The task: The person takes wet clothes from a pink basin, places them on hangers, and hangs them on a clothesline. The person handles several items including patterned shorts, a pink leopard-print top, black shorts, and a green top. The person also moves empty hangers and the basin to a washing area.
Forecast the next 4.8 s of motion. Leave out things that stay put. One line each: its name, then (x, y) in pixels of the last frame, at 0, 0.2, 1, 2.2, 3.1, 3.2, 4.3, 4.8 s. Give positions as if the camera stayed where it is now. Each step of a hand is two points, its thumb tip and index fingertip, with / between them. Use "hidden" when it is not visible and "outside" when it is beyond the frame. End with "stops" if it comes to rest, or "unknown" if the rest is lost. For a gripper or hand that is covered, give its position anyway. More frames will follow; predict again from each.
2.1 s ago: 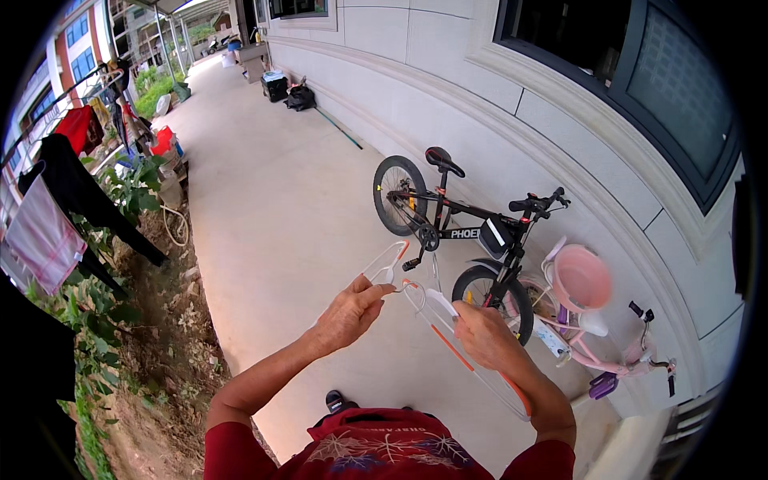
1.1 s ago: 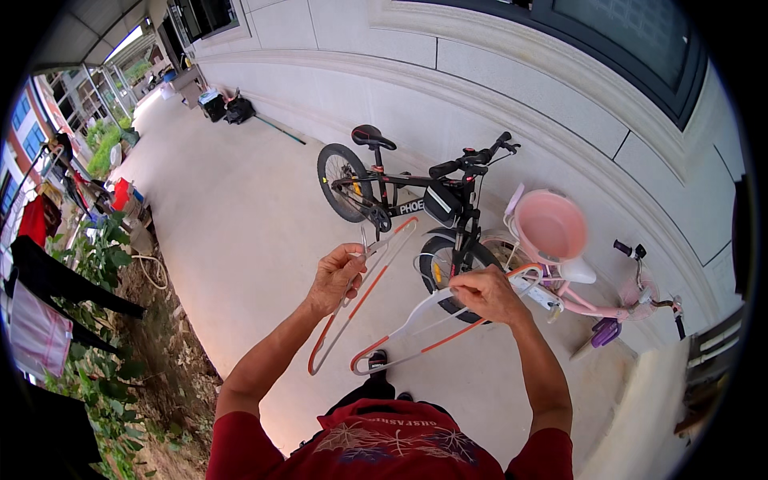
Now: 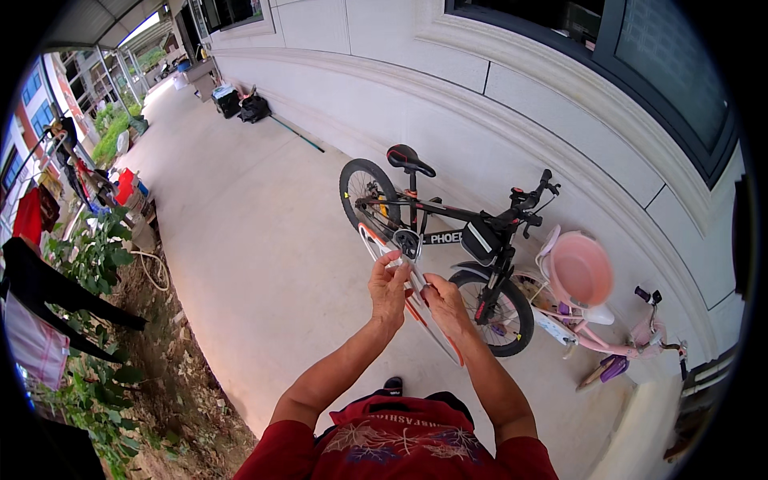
white and orange hanger: (398, 278) (399, 277) (489, 328) (368, 308) (193, 318) (189, 317) (177, 225) (169, 211)
white and orange hanger: (420, 302) (421, 301) (495, 332) (371, 303) (195, 317) (192, 316) (179, 225) (170, 210)
pink basin with gray handles: (580, 269) (580, 269) (580, 269) hidden (242, 213) (234, 214) (121, 203) (115, 217)
left hand: (407, 264)/(400, 256) (413, 267)/(406, 257) (487, 292)/(494, 305) (320, 276)/(330, 289) (180, 292)/(198, 294) (179, 290)/(198, 293) (144, 222)/(153, 212) (141, 217)/(145, 206)
right hand: (430, 288)/(423, 280) (419, 294)/(420, 279) (495, 333)/(479, 320) (547, 251)/(544, 255) (300, 191)/(303, 184) (290, 189)/(293, 184) (181, 207)/(180, 205) (176, 220)/(171, 212)

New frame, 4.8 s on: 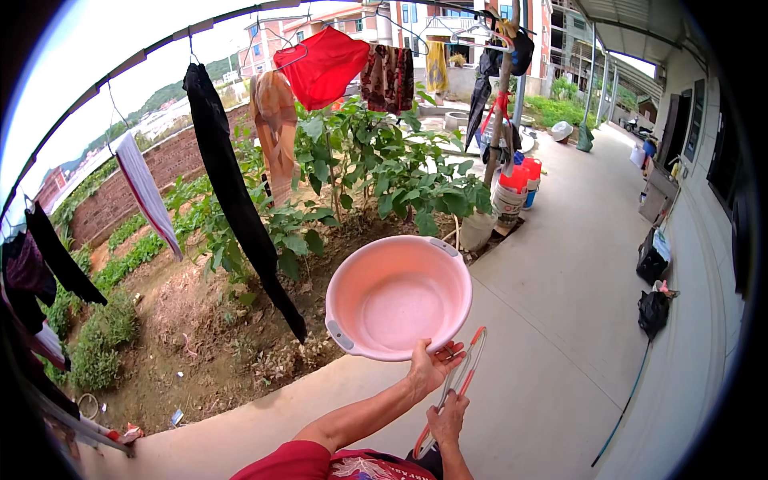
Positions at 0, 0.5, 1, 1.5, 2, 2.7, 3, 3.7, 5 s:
white and orange hanger: (454, 386) (500, 336) (531, 280) (540, 155) (505, 81) (477, 42) (473, 37) hidden hidden
white and orange hanger: (456, 389) (502, 336) (534, 279) (542, 155) (507, 82) (479, 42) (475, 37) hidden hidden
pink basin with gray handles: (398, 298) (465, 225) (472, 199) (473, 194) (470, 164) (453, 154) (458, 148) (484, 129) (618, 172)
left hand: (428, 341)/(452, 342) (472, 288)/(491, 292) (464, 256)/(475, 265) (461, 248)/(476, 255) (458, 222)/(470, 230) (449, 205)/(458, 209) (457, 198)/(463, 201) (481, 183)/(487, 188) (586, 198)/(584, 205)
right hand: (433, 410)/(452, 391) (515, 342)/(516, 329) (559, 288)/(561, 291) (568, 157)/(564, 152) (526, 79)/(524, 77) (489, 35)/(488, 32) (483, 30)/(483, 28) (498, 65)/(496, 60) (618, 216)/(625, 220)

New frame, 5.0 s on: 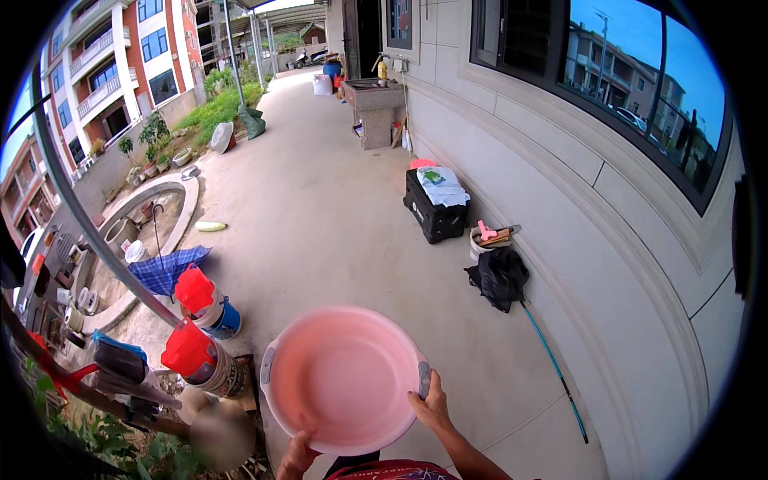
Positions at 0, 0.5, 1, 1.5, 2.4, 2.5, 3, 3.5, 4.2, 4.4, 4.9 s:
pink basin with gray handles: (344, 379) (387, 256) (345, 180) (348, 141) (322, 109) (324, 103) (329, 92) (325, 83) (337, 77) (341, 77) (344, 77)
left hand: (312, 429)/(318, 416) (345, 284)/(350, 290) (327, 206)/(330, 213) (327, 149)/(330, 159) (310, 119)/(311, 125) (310, 111)/(313, 116) (317, 97)/(319, 100) (313, 91)/(314, 91) (326, 79)/(328, 80) (330, 79)/(332, 79) (333, 78)/(335, 79)
right hand: (411, 393)/(428, 370) (438, 275)/(451, 264) (383, 178)/(391, 170) (377, 144)/(387, 140) (340, 105)/(347, 101) (340, 100)/(347, 96) (344, 91)/(350, 89) (338, 80)/(342, 80) (363, 100)/(365, 98) (363, 106)/(364, 105) (362, 97)/(363, 98)

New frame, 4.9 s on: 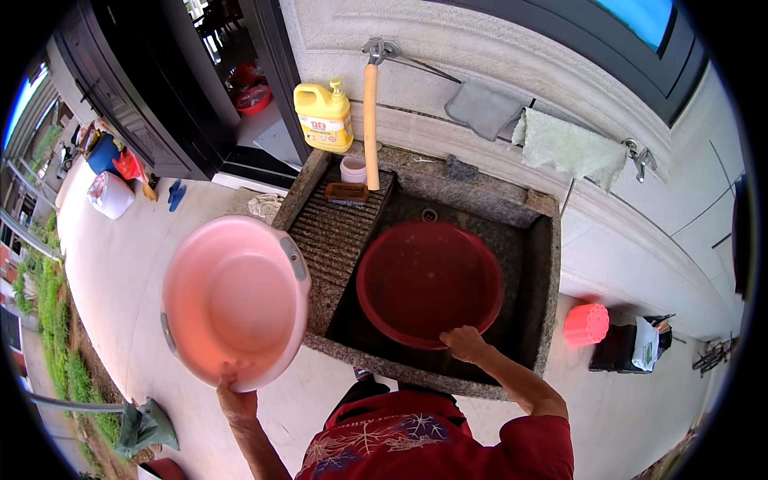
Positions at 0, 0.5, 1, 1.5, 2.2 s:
pink basin with gray handles: (235, 304) (249, 285) (265, 297) (266, 325) (258, 343)
left hand: (231, 375)/(228, 359) (235, 356)/(234, 339) (262, 370)/(253, 350) (280, 391)/(276, 375) (284, 405)/(275, 388)
right hand: (451, 347)/(446, 341) (461, 334)/(455, 331) (463, 359)/(461, 358) (466, 346)/(459, 333) (454, 286)/(452, 264)

